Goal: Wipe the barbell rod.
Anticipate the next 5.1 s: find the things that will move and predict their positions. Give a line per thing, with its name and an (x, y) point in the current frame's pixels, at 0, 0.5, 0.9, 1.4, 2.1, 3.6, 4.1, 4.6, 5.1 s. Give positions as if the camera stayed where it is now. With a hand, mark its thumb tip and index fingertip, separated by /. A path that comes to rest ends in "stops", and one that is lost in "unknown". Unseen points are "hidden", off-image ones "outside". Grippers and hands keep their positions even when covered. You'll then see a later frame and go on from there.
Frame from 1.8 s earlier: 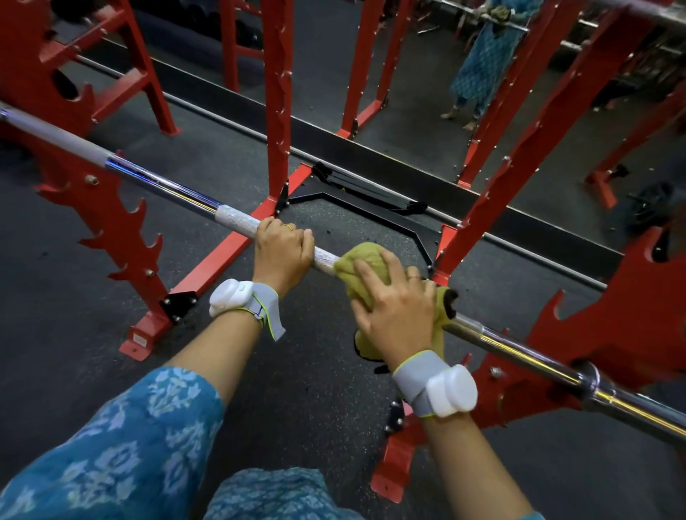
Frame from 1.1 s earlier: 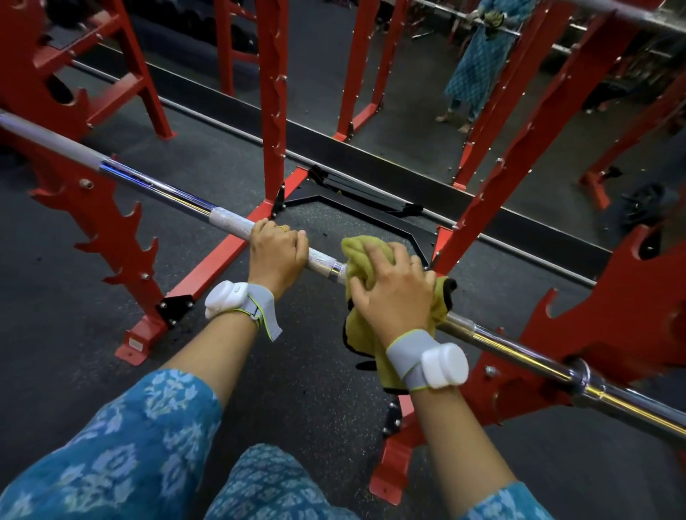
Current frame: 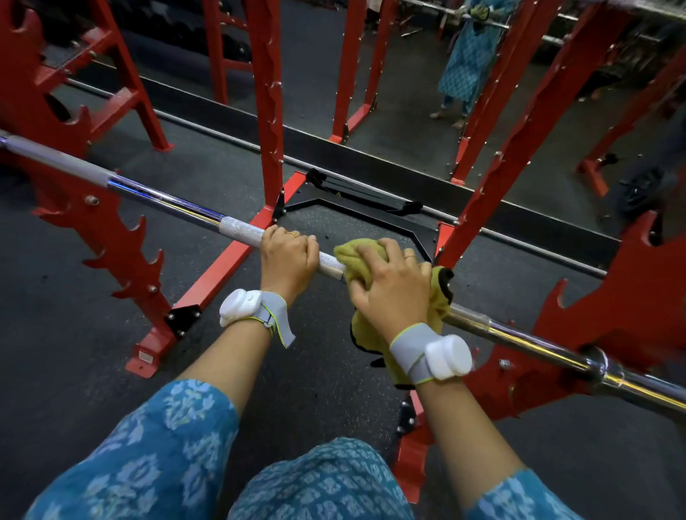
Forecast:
yellow-green cloth with black trim: (391, 302) (387, 300) (370, 286) (368, 281) (363, 301) (339, 278) (340, 282) (330, 269) (316, 265)
left hand: (306, 235)/(298, 258) (298, 234)/(285, 257) (301, 225)/(284, 233) (302, 237)/(288, 258) (310, 234)/(296, 243) (269, 214)/(255, 220) (257, 211)/(246, 237) stops
right hand: (353, 283)/(358, 259) (351, 286)/(353, 265) (337, 282)/(340, 257) (335, 280)/(340, 252) (332, 313)/(322, 280) (301, 254)/(312, 237) (308, 248)/(319, 234) (296, 268)/(303, 239) (287, 281)/(287, 243)

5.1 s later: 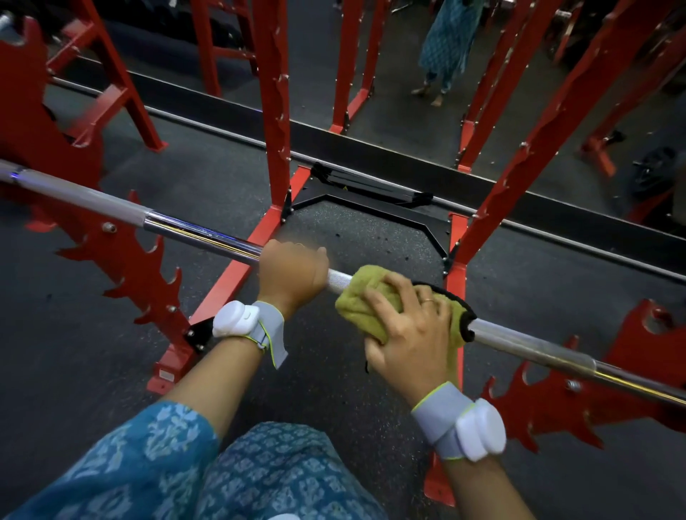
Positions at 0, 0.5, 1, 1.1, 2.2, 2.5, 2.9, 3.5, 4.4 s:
yellow-green cloth with black trim: (401, 313) (387, 315) (355, 305) (362, 297) (372, 310) (346, 298) (365, 304) (397, 302) (342, 283)
left hand: (318, 246)/(303, 272) (287, 234)/(269, 261) (284, 234)/(268, 262) (284, 235)/(268, 263) (295, 226)/(267, 259) (284, 227)/(274, 254) stops
right hand: (368, 333)/(364, 289) (355, 334)/(348, 290) (325, 332)/(312, 283) (331, 317)/(326, 270) (335, 291)/(336, 263) (313, 303)/(310, 270) (338, 261)/(345, 233) (376, 260)/(376, 250) (321, 245)/(318, 250)

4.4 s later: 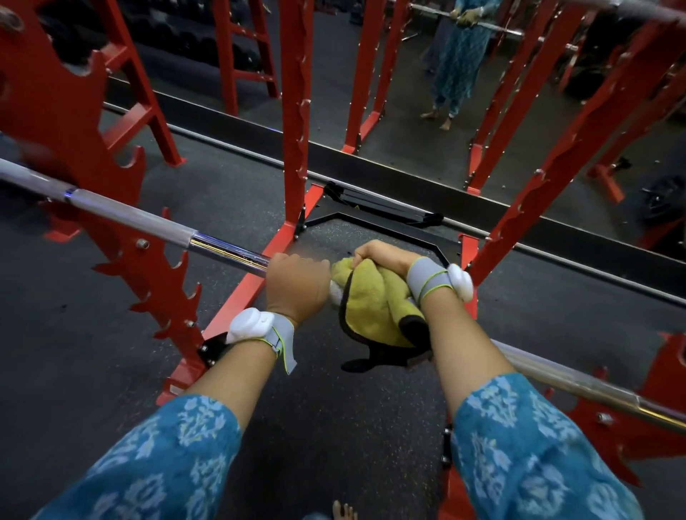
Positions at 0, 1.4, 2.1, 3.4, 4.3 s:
yellow-green cloth with black trim: (379, 308) (375, 310) (334, 299) (284, 283) (270, 280)
left hand: (320, 252)/(310, 279) (314, 251)/(303, 270) (196, 212)/(186, 239) (196, 216)/(189, 241) (183, 195)/(175, 210)
right hand: (358, 270)/(357, 275) (337, 271)/(361, 269) (293, 267)/(319, 255) (238, 260)/(254, 239) (230, 244)/(254, 227)

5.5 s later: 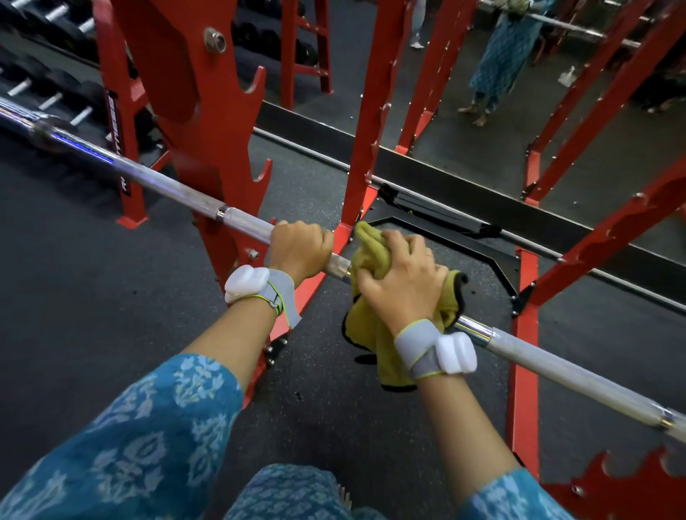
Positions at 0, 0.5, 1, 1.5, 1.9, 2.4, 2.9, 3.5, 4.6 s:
yellow-green cloth with black trim: (397, 305) (411, 316) (415, 304) (414, 314) (393, 304) (407, 302) (433, 323) (441, 318) (427, 314)
left hand: (312, 247)/(307, 260) (339, 245)/(325, 263) (343, 237)/(329, 237) (344, 237)/(327, 236) (343, 237)/(327, 240) (345, 249)/(331, 272) (352, 244)/(337, 243) stops
right hand: (361, 266)/(377, 244) (373, 287)/(393, 256) (376, 313)/(386, 270) (375, 334)/(383, 281) (358, 326)/(362, 273) (367, 318)/(380, 268) (391, 307)/(412, 269) (398, 315)/(417, 277) (383, 324)/(407, 276)

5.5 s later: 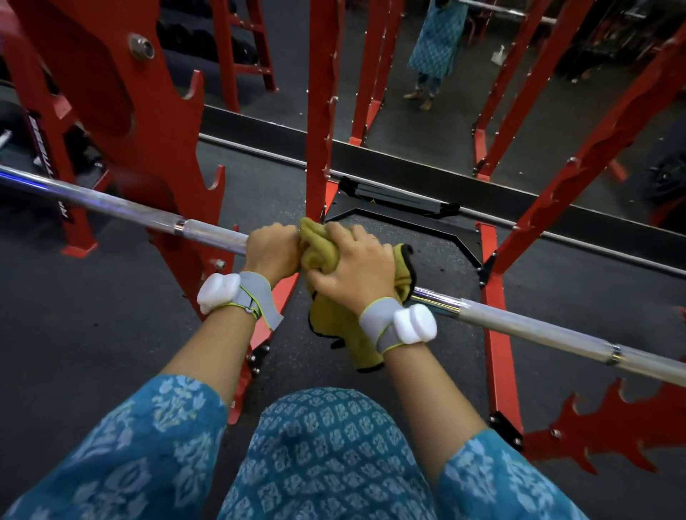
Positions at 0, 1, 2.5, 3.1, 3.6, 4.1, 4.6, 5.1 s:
yellow-green cloth with black trim: (352, 294) (375, 290) (422, 303) (358, 287) (327, 280) (265, 265) (312, 276) (269, 266)
left hand: (299, 234)/(287, 234) (298, 243)/(289, 258) (305, 242)/(297, 245) (307, 242)/(289, 260) (250, 220)/(241, 241) (201, 226)/(208, 232) stops
right hand: (310, 270)/(327, 240) (355, 248)/(355, 254) (404, 260)/(405, 265) (315, 272)/(343, 247) (284, 270)/(311, 240) (227, 258)/(239, 219) (279, 289)/(284, 242) (230, 274)/(235, 228)

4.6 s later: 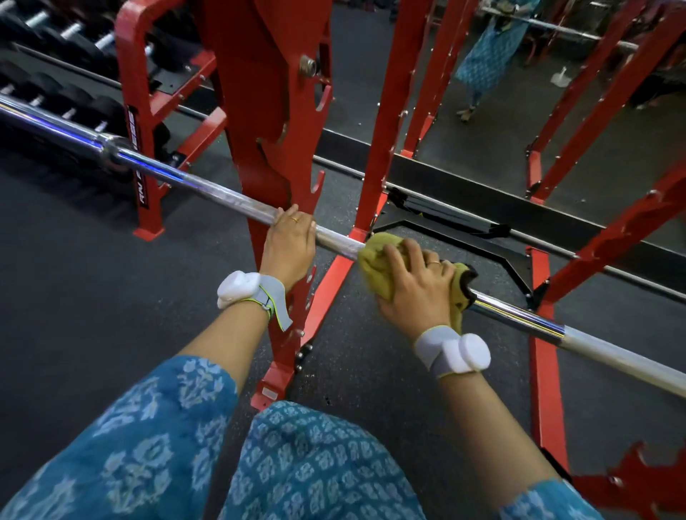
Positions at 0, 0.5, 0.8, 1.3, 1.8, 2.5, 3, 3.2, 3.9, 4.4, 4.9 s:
yellow-green cloth with black trim: (413, 283) (374, 269) (383, 272) (321, 245) (352, 258) (359, 264) (338, 252) (348, 260) (339, 255) (400, 278) (353, 258)
left hand: (309, 223)/(309, 231) (310, 223)/(309, 231) (306, 226)/(308, 224) (270, 218)/(262, 202) (269, 217)/(262, 206) (269, 220)/(263, 209) (273, 209)/(268, 214) (271, 207)/(269, 215) stops
right hand: (378, 292)/(390, 248) (336, 273)/(346, 230) (346, 282)/(357, 234) (289, 253)/(290, 214) (311, 263)/(324, 220) (317, 236)/(342, 215) (301, 215)/(325, 201) (321, 208)/(332, 224) (316, 198)/(327, 221) (385, 224)/(401, 235) (314, 264)/(333, 225)

